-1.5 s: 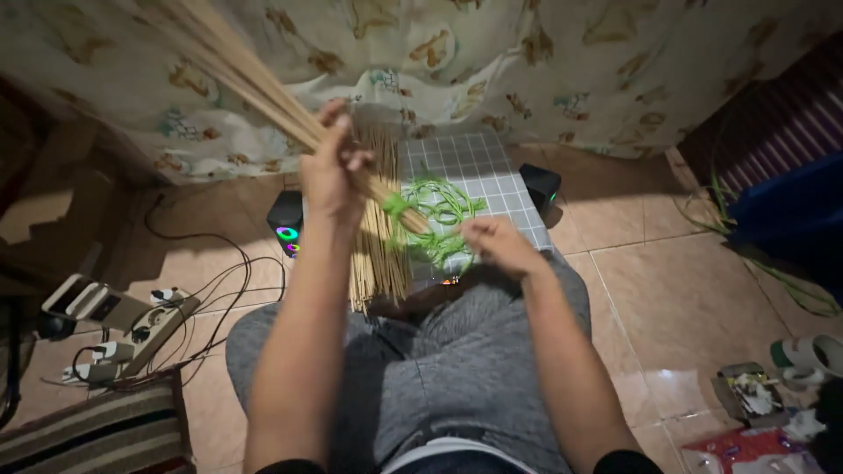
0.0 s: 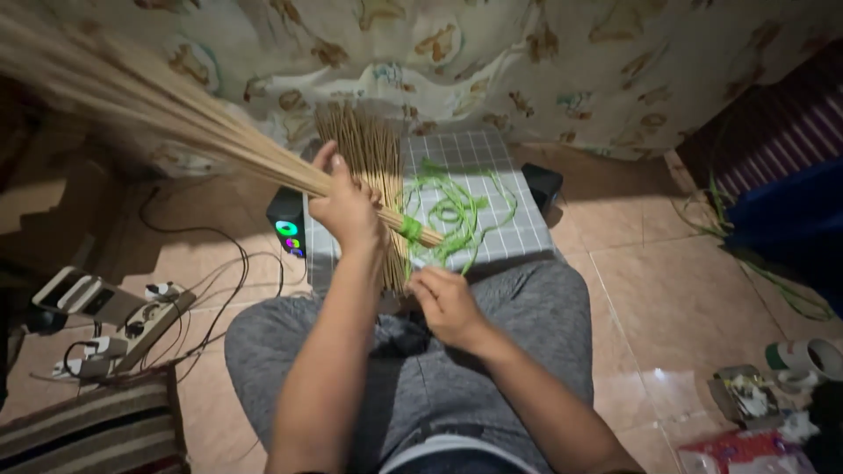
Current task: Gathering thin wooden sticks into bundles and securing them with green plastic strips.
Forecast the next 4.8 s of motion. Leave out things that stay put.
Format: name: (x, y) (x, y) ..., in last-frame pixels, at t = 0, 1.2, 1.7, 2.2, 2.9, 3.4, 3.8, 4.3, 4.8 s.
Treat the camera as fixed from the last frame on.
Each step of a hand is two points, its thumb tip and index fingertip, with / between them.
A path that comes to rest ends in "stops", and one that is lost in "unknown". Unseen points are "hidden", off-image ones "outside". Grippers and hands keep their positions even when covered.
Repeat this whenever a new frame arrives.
bundle of thin wooden sticks: (230, 138) (319, 125) (336, 142) (243, 142) (199, 156) (175, 171) (340, 136) (360, 181) (375, 199)
green plastic strip: (416, 237) (425, 264) (431, 251) (393, 229) (415, 232) (515, 206) (490, 231) stops
left hand: (333, 160)/(330, 146) (368, 149)/(356, 143) (376, 156)/(375, 153) (316, 154)/(309, 153) (283, 141)/(274, 137) (215, 139)/(234, 145) (395, 182)/(399, 178) (386, 197)/(363, 181) (384, 203)/(373, 198)
right hand: (410, 282)/(408, 292) (423, 266)/(420, 259) (447, 247)/(454, 233) (490, 345)/(479, 304) (458, 252)/(448, 266) (528, 175)/(521, 178) (413, 256)/(429, 202) (389, 247)/(414, 211) (404, 242)/(399, 230)

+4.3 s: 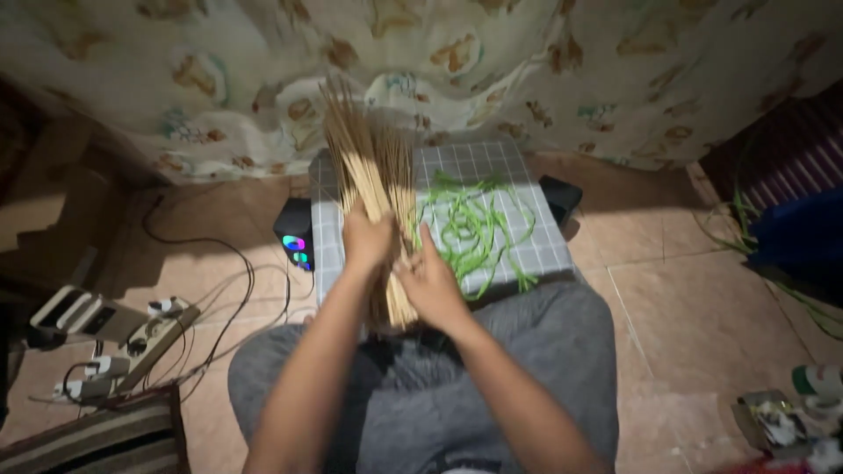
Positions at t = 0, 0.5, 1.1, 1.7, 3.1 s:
bundle of thin wooden sticks: (369, 198) (385, 217) hidden hidden hidden
left hand: (397, 216)/(372, 197) (395, 222)/(382, 215) (295, 212)/(294, 204) (306, 281)/(292, 279) (276, 277)/(270, 278)
right hand: (400, 269)/(426, 229) (416, 263)/(410, 249) (411, 259)/(411, 240) (464, 227)/(454, 220) (448, 243)/(445, 228)

